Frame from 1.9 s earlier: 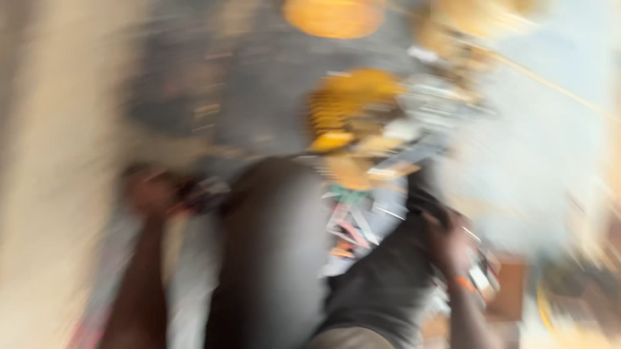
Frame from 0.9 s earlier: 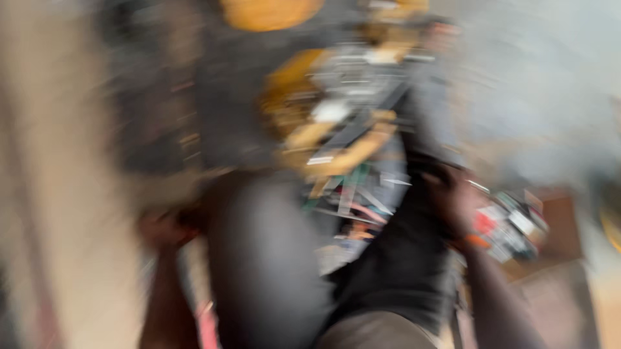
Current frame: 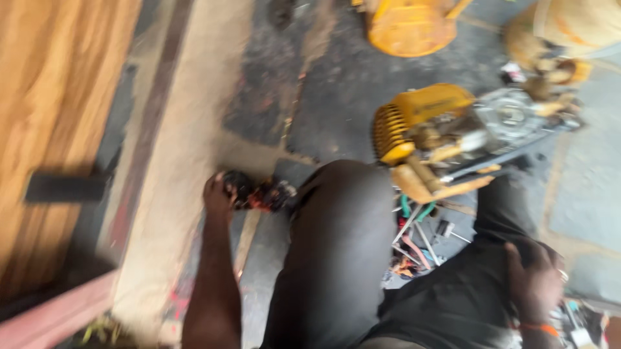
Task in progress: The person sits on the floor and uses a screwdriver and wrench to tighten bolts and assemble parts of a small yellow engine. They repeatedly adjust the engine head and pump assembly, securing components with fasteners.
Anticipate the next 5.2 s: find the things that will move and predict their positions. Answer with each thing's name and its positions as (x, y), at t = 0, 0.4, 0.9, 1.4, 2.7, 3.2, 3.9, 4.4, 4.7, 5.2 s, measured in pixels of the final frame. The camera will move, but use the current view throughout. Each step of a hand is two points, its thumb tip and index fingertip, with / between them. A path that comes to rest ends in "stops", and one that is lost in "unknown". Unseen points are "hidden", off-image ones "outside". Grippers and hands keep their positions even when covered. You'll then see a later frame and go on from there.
yellow engine with pump assembly: (464, 134) (464, 134) (464, 134) (464, 134) (464, 134) (464, 134) (464, 134) (464, 134) (457, 138) (466, 147)
small metal bolts: hidden hidden hidden hidden hidden (250, 124) (431, 242) hidden hidden hidden
left hand: (219, 160)/(225, 161) (250, 188)/(245, 175) (250, 186)/(246, 179) (250, 186)/(247, 178) (308, 161)/(309, 161) (262, 105)/(264, 98) (428, 245)/(424, 239) (396, 209)/(389, 209) (439, 186)/(397, 124) (422, 178)/(401, 111)
right hand: (509, 247)/(521, 243) (510, 248)/(525, 242) (511, 252)/(526, 247) (507, 248)/(520, 242) (519, 326)/(558, 340) (559, 225)/outside (439, 253)/(434, 238) (500, 157)/(505, 149) (484, 148)/(489, 145) (481, 152)/(491, 147)

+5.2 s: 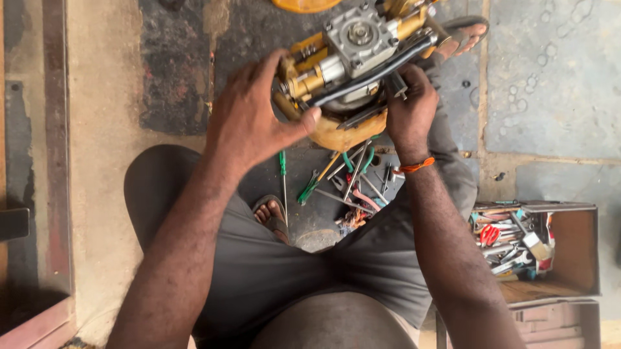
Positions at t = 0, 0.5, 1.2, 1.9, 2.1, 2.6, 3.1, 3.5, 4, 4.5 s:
small metal bolts: hidden hidden (234, 113) (293, 144) (301, 143) hidden hidden hidden hidden hidden
left hand: (318, 118)/(278, 52) (312, 116)/(278, 50) (193, 66)/(244, 80) (292, 128)/(297, 125) (297, 130)/(305, 127) (314, 118)/(319, 126) (318, 105)/(318, 109) (333, 97)/(325, 97) (342, 100)/(337, 110) (349, 103)/(338, 108)
right hand: (386, 80)/(393, 72) (383, 87)/(390, 73) (382, 78)/(388, 70) (379, 81)/(387, 73) (376, 83)/(387, 68) (376, 77)/(390, 74) (376, 79)/(385, 73) (371, 86)/(383, 67) stops

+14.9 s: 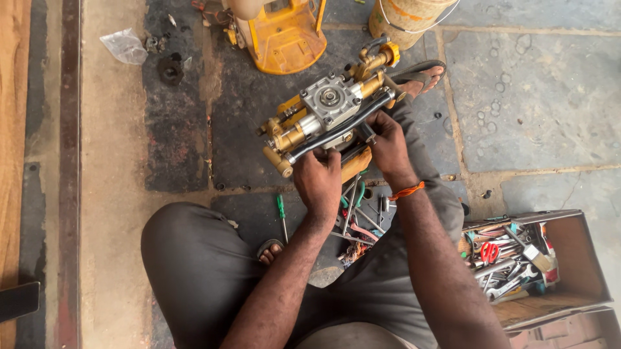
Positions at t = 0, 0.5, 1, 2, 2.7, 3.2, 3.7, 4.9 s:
left hand: (333, 151)/(326, 156) (333, 151)/(323, 154) (332, 151)/(322, 154) (330, 153)/(317, 153) (333, 152)/(319, 153) (331, 152)/(320, 151) (330, 154)/(322, 154) (295, 121)/(291, 114)
right hand: (356, 126)/(360, 126) (355, 128)/(359, 126) (354, 133)/(364, 129) (356, 140)/(363, 132) (356, 138)/(363, 130) (355, 138)/(362, 131) (354, 138)/(363, 135) (267, 217)/(294, 165)

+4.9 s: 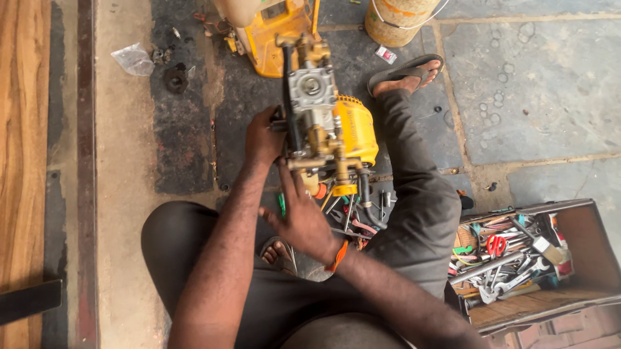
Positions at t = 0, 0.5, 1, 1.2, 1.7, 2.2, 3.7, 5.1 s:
yellow engine with pump assembly: (325, 121) (316, 125) (316, 125) (316, 125) (319, 123) (308, 122) (342, 124) (314, 114)
left hand: (291, 120)/(287, 114) (274, 128)/(275, 130) (302, 213)/(306, 214) (286, 180)/(238, 163) (329, 146)/(280, 68) (308, 149)/(285, 63) (52, 310)/(21, 300) (309, 157)/(248, 101)
right hand: (264, 212)/(287, 161) (328, 235)/(318, 226) (329, 229)/(315, 235) (353, 226)/(344, 222) (400, 207)/(391, 201) (346, 127)/(346, 125) (360, 130)/(364, 127) (334, 122)/(336, 115)

